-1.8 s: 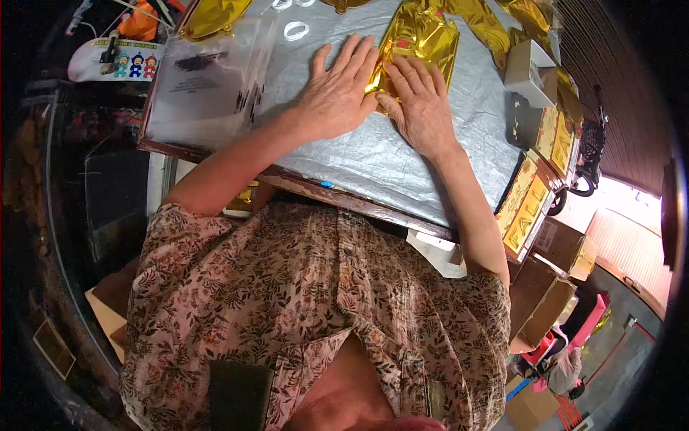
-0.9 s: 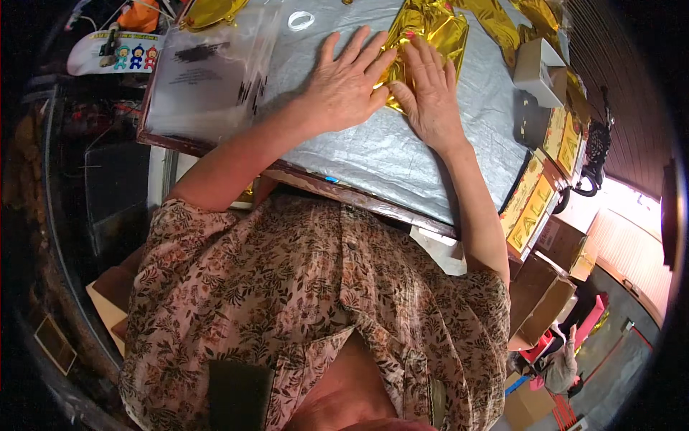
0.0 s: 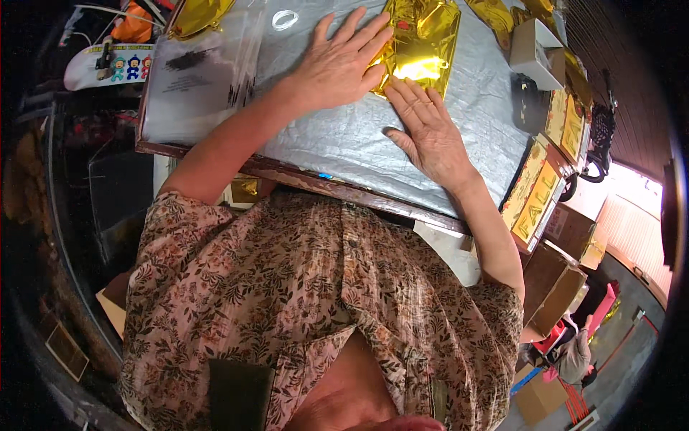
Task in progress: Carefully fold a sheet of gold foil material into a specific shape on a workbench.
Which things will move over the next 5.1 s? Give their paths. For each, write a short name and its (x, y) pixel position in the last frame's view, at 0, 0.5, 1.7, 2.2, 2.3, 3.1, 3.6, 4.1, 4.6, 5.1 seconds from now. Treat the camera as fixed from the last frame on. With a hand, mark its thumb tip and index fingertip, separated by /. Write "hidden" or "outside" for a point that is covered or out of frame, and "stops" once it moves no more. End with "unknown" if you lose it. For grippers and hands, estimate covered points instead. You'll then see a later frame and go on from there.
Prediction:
gold foil balloon sheet: (418, 43) (417, 41) (427, 59) (372, 90) (372, 93) (376, 98) stops
left hand: (379, 66)/(388, 29) (381, 61)/(388, 28) (355, 54)/(374, 51) (372, 27)/(398, 24) (372, 30)/(402, 29) (395, 59)/(405, 39) (410, 75)/(404, 41) (409, 82)/(411, 56) (401, 91)/(413, 84) (399, 91)/(411, 86)
right hand: (389, 134)/(389, 88) (386, 137)/(387, 89) (449, 32)/(445, 15) (451, 111)/(440, 85) (450, 78)/(439, 47) (428, 66)/(418, 45) (422, 66)/(416, 44) (422, 66)/(417, 44) (419, 68)/(417, 44) (414, 80)/(419, 45)

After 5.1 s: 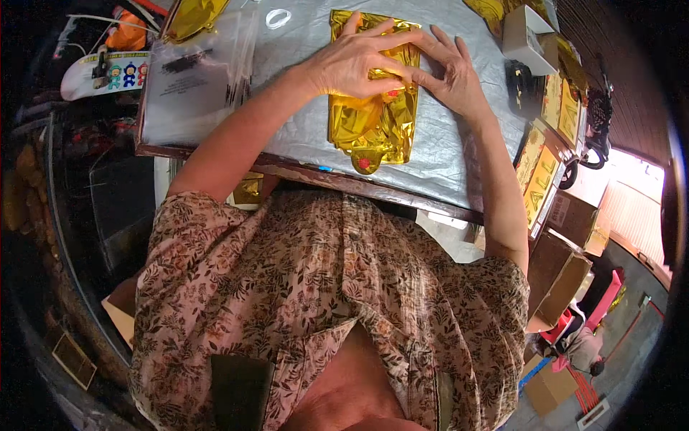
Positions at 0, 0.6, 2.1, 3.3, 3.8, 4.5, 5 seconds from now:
gold foil balloon sheet: (374, 95) (377, 94) (376, 88) (387, 88) (383, 59) (378, 53) (375, 55)
left hand: (395, 83)/(407, 78) (395, 75)/(419, 68) (309, 86)/(325, 80) (338, 82)/(351, 71) (337, 90)/(328, 86) (339, 77)/(324, 83) (335, 74)/(320, 79)
right hand: (410, 72)/(413, 37) (409, 81)/(414, 35) (431, 92)/(417, 78) (427, 101)/(425, 91) (426, 104)/(424, 91) (415, 90)/(418, 92) (411, 85)/(417, 90)

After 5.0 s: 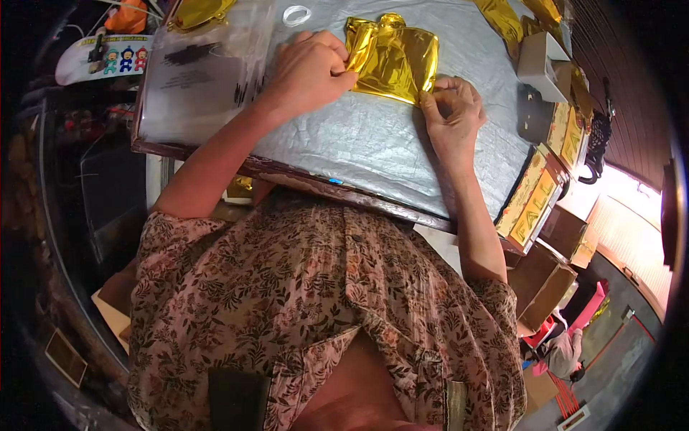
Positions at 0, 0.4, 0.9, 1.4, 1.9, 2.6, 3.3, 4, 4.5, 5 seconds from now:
left hand: (350, 76)/(334, 80) (348, 82)/(330, 79) (345, 89)/(333, 78) (396, 96)/(427, 66) (395, 97)/(421, 65) (357, 96)/(365, 18) (393, 90)/(436, 72) (396, 74)/(434, 58) (416, 51)/(427, 37) (397, 104)/(430, 85)
right hand: (424, 96)/(429, 101) (425, 96)/(430, 101) (421, 95)/(428, 94) (419, 96)/(424, 94) (425, 100)/(426, 100) (415, 102)/(438, 96) (412, 98)/(435, 95) (407, 97)/(432, 87) (407, 95)/(432, 79) (404, 105)/(416, 88)

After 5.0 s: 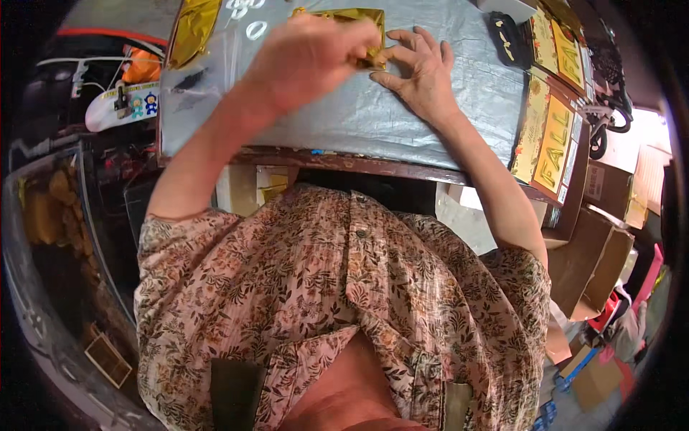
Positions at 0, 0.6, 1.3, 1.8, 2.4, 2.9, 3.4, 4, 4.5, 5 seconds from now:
gold foil balloon sheet: (350, 32) (337, 57) (336, 48) (342, 52) (348, 56) (348, 52) (349, 43) (341, 58) (342, 48) (342, 45)
left hand: (352, 70)/(377, 41) (361, 118)/(359, 106) (362, 87)/(354, 76) (343, 66)/(331, 69) (339, 68)/(327, 65) (342, 67)/(331, 60) (346, 92)/(342, 83) (312, 54)/(326, 47) (314, 91)/(314, 75) (317, 82)/(309, 80)
right hand: (378, 76)/(382, 56) (383, 75)/(383, 56) (384, 75)/(381, 62) (386, 68)/(384, 60) (382, 67)/(386, 63) (389, 74)/(376, 67) (392, 73)/(379, 67) (388, 77)/(386, 69) (395, 78)/(389, 71) (387, 71)/(389, 70)

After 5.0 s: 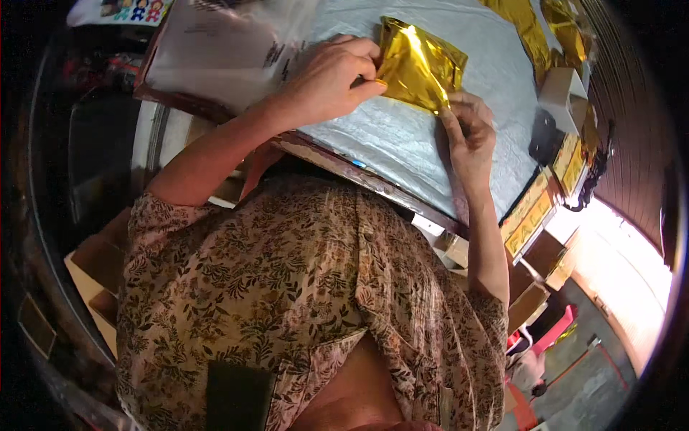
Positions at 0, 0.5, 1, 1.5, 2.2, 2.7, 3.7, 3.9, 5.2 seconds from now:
left hand: (380, 90)/(369, 81) (376, 88)/(358, 82) (380, 85)/(360, 80) (404, 75)/(424, 26) (422, 76)/(442, 43) (426, 66)/(441, 43) (418, 64)/(435, 44) (440, 54)/(456, 34) (401, 98)/(435, 52)
right hand: (443, 113)/(443, 112) (442, 121)/(446, 118) (446, 118)/(445, 120) (447, 121)/(447, 123) (446, 124)/(447, 125) (443, 124)/(445, 127) (390, 134)/(406, 86) stops

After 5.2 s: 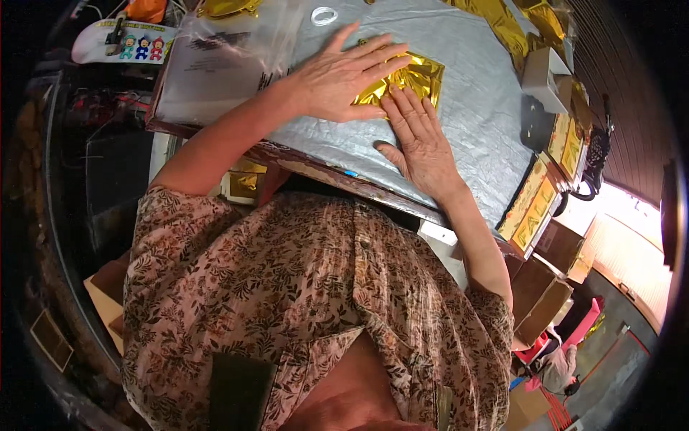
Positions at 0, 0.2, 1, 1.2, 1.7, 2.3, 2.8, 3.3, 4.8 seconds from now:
gold foil balloon sheet: (401, 78) (400, 78) (407, 80) (391, 96) (398, 125) (393, 134) (417, 121) (413, 120) (419, 128)
left hand: (383, 107)/(407, 57) (381, 109)/(401, 62) (382, 80)/(392, 73) (332, 14)/outside (378, 103)/(392, 89) (371, 96)/(387, 96) (395, 129)/(412, 99) (385, 143)/(402, 115) (406, 80)/(408, 64)
right hand: (378, 148)/(385, 97) (378, 147)/(384, 97) (401, 109)/(400, 91) (426, 110)/(411, 93) (442, 134)/(428, 118) (448, 125)/(433, 130) (463, 110)/(448, 116) (464, 111)/(455, 110) (479, 123)/(470, 119)

